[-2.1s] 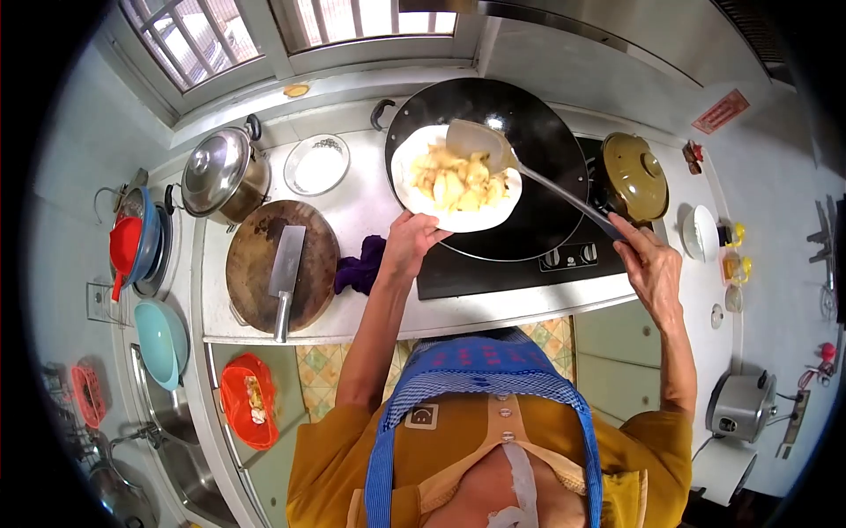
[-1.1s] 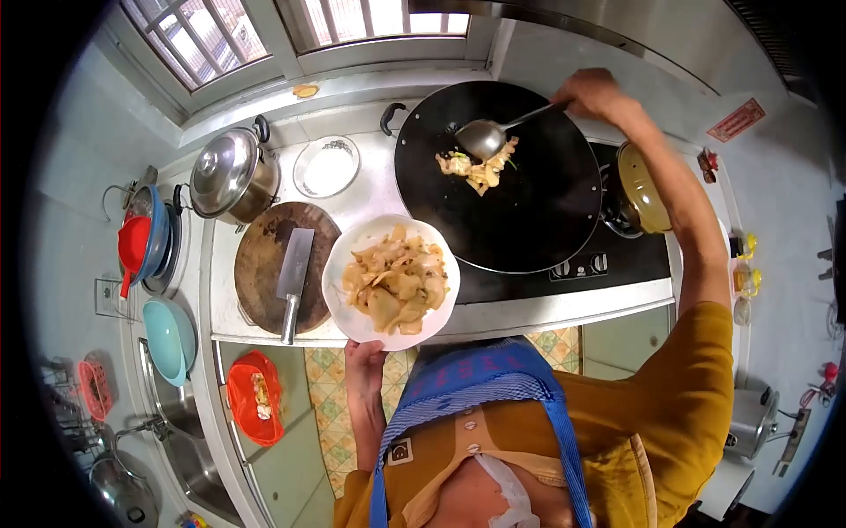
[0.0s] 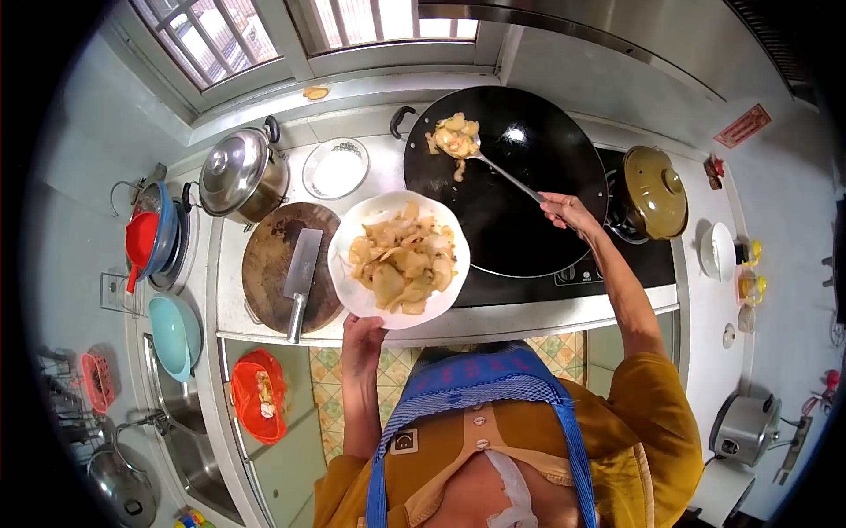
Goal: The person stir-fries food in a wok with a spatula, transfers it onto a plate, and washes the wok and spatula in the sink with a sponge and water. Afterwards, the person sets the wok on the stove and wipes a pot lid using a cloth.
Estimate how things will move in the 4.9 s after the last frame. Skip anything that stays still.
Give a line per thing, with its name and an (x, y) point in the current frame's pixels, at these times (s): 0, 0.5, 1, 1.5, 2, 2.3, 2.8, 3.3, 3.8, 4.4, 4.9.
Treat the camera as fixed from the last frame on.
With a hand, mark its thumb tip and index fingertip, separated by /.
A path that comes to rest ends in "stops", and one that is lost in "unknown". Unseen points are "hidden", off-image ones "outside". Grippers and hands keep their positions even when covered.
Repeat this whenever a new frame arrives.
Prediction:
white plate of stir-fried food: (399, 260) (454, 212) (470, 196) (426, 277) (391, 291) (387, 287) (386, 281) (396, 275) (449, 217) (401, 265) (374, 268)
metal spatula: (492, 165) (549, 171) (567, 186) (527, 100) (506, 91) (507, 167) (525, 208) (513, 174) (538, 205) (512, 151) (567, 190)
left hand: (378, 317)/(377, 289) (428, 260)/(431, 237) (442, 242)/(445, 217) (399, 335)/(400, 306) (376, 351)/(371, 325) (369, 347)/(366, 318) (364, 342)/(363, 312) (368, 333)/(371, 303) (417, 269)/(422, 246) (377, 324)/(378, 295) (357, 330)/(353, 300)
right hand: (543, 207)/(536, 199) (627, 238)/(622, 215) (640, 279)/(640, 249) (600, 119)/(584, 105) (567, 102)/(540, 91) (574, 158)/(558, 150) (588, 228)/(585, 226) (569, 237)/(565, 220) (617, 301)/(619, 274) (579, 192)/(570, 178) (632, 210)/(623, 203)

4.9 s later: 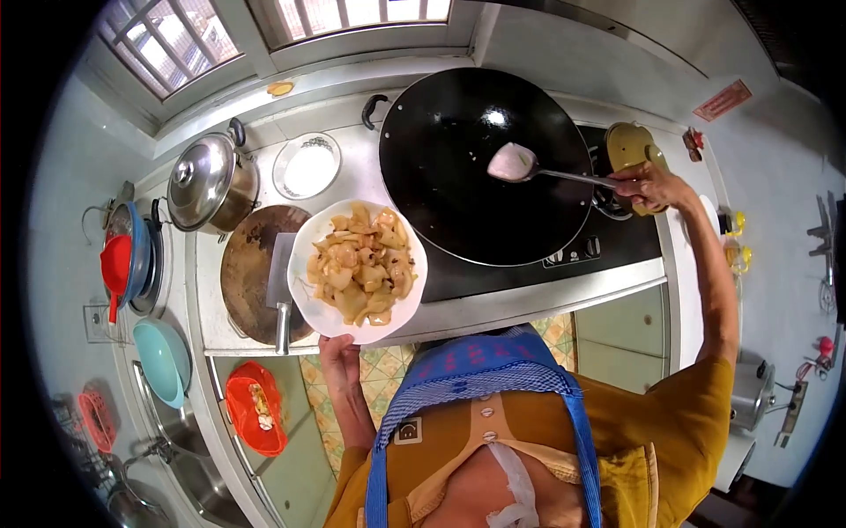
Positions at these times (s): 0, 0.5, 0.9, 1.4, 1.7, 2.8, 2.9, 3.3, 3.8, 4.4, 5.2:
white plate of stir-fried food: (357, 271) (362, 266) (384, 254) (406, 227) (412, 233) (396, 227) (395, 236) (405, 305) (522, 336) (675, 365) (693, 337)
metal spatula: (553, 173) (485, 156) (514, 142) (510, 221) (498, 224) (524, 215) (531, 211) (525, 221) (606, 313) (676, 409) (698, 377)
left hand: (347, 338)/(339, 306) (346, 334)/(340, 302) (365, 319)/(364, 286) (383, 290)/(382, 264) (389, 295)/(389, 270) (371, 289)/(373, 262) (368, 296)/(371, 271) (375, 361)/(375, 331) (487, 384)/(491, 366) (662, 379)/(666, 370) (691, 335)/(687, 334)
right hand: (622, 191)/(611, 184) (545, 194)/(538, 185) (596, 216)/(589, 195) (613, 295)/(606, 277) (608, 295)/(586, 269) (597, 342)/(601, 311) (597, 337)/(603, 308) (571, 320)/(572, 295) (624, 445)/(630, 423) (656, 470)/(657, 457) (693, 409)/(690, 403)

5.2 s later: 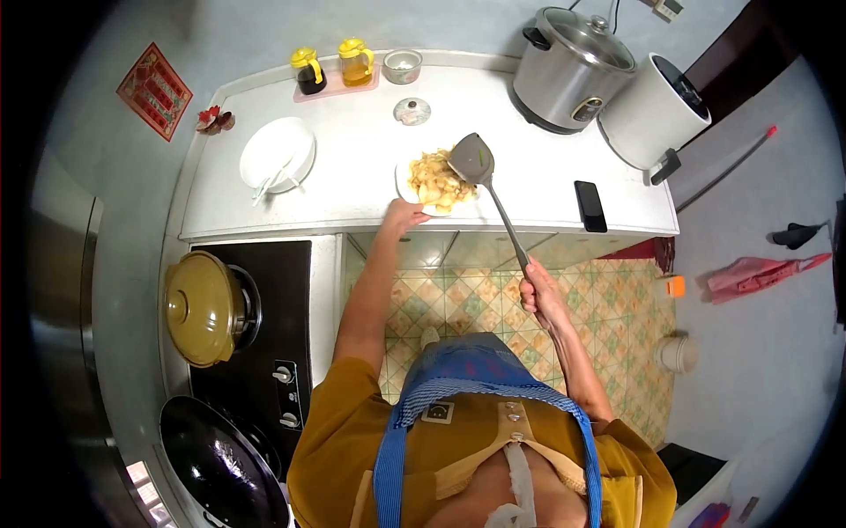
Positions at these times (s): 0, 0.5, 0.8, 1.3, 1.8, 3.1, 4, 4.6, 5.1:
metal spatula: (496, 199) (484, 191) (501, 177) (500, 169) (254, 458) (268, 472) stops
purple cloth: outside outside outside outside outside outside outside (316, 526) (301, 428)
left hand: (423, 204)/(423, 205) (463, 150)/(457, 149) (446, 153)/(440, 154) (440, 191)/(436, 182) (368, 447)/(369, 442) outside (209, 519)/(210, 516) outside (211, 527)/(211, 527)
right hand: (530, 267)/(522, 255) (535, 250)/(526, 239) (563, 240)/(552, 227) (556, 232)/(542, 217) (309, 482)/(296, 484) (262, 430)/(258, 428) (229, 404)/(234, 400) outside (290, 459)/(285, 445)

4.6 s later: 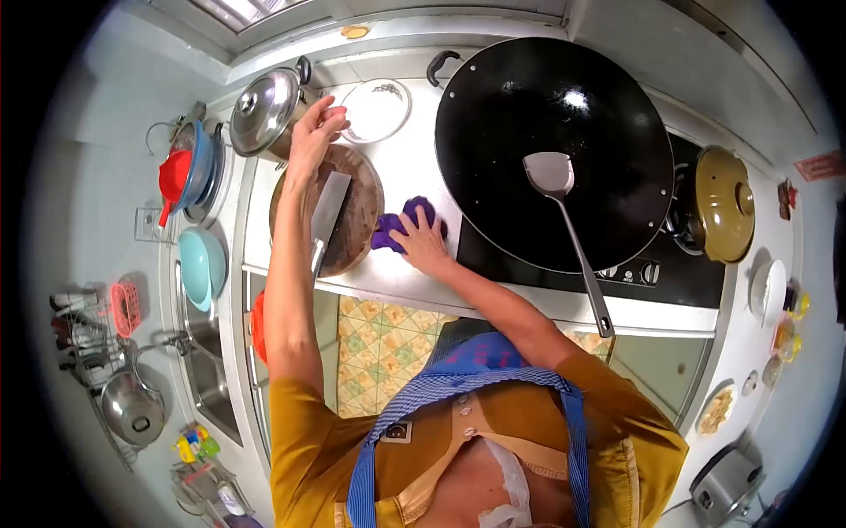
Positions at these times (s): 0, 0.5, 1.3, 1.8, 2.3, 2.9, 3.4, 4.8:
black wok: (554, 154) (554, 154) (538, 178) (307, 334) (224, 409) (226, 419) (210, 409) hidden
purple cloth: (407, 224) (654, 336) (685, 205) (354, 241) (192, 347) (209, 363) (250, 395) (368, 284)
left hand: (341, 112)/(335, 98) (433, 59)/(415, 53) (361, 146)/(361, 151) (221, 413)/(222, 404) (213, 472)/(223, 481) (201, 467)/(211, 479) (191, 443)/(195, 445) (346, 284)/(352, 278)
right hand: (406, 256)/(395, 233) (652, 338)/(656, 326) (690, 206)/(701, 190) (325, 272)/(318, 237) (186, 357)/(181, 349) (202, 365)/(195, 360) (237, 404)/(235, 392) outside

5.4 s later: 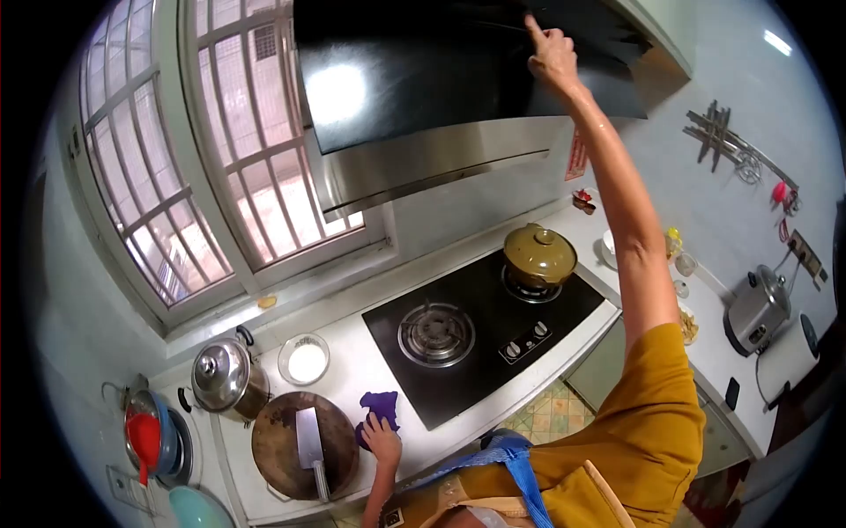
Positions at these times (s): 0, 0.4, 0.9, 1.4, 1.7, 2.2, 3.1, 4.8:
sliding window sash: (143, 165) (143, 165) (143, 165) (175, 261) (183, 259) (200, 250) (138, 364) hidden
left hand: (391, 430)/(383, 419) (379, 417)/(376, 412) (284, 400)/(270, 377) (151, 303)/(137, 295) (148, 292)/(142, 288) (169, 282)/(166, 275) (246, 509)/(231, 496) unknown
right hand: (539, 53)/(525, 15) (521, 40)/(518, 13) (391, 416)/(393, 407) (427, 441)/(426, 449) (427, 439)/(429, 449) (426, 437)/(431, 451) (402, 484)/(412, 486) unknown

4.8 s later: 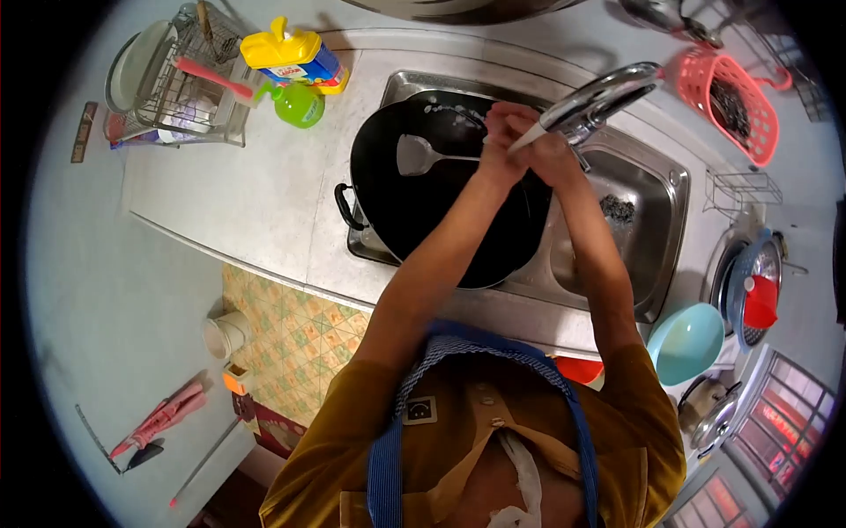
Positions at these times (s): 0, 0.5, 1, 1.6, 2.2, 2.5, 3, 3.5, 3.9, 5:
metal spatula: (449, 157) (448, 162) (494, 170) (517, 147) (486, 193) (465, 182) (468, 187) (475, 162) (465, 146) (491, 154)
yellow sponge: (586, 265) (586, 265) (586, 265) (587, 254) (518, 197) (479, 149) (486, 154) (464, 210) (459, 191) (513, 258)
left hand: (500, 119)/(516, 116) (456, 177)/(461, 186) (477, 179)/(484, 177) (503, 130)/(509, 134) (478, 205)/(485, 209) (449, 215)/(454, 191) (444, 233)/(424, 185) (450, 228)/(425, 176) (450, 221)/(429, 177) (497, 152)/(504, 156)
right hand: (510, 122)/(499, 109) (480, 165)/(483, 160) (498, 163)/(490, 163) (583, 251)/(591, 243) (525, 218)/(526, 189) (486, 160)/(486, 142) (488, 155)/(490, 141) (463, 187)/(455, 185) (462, 166)/(449, 168) (504, 238)/(509, 227)

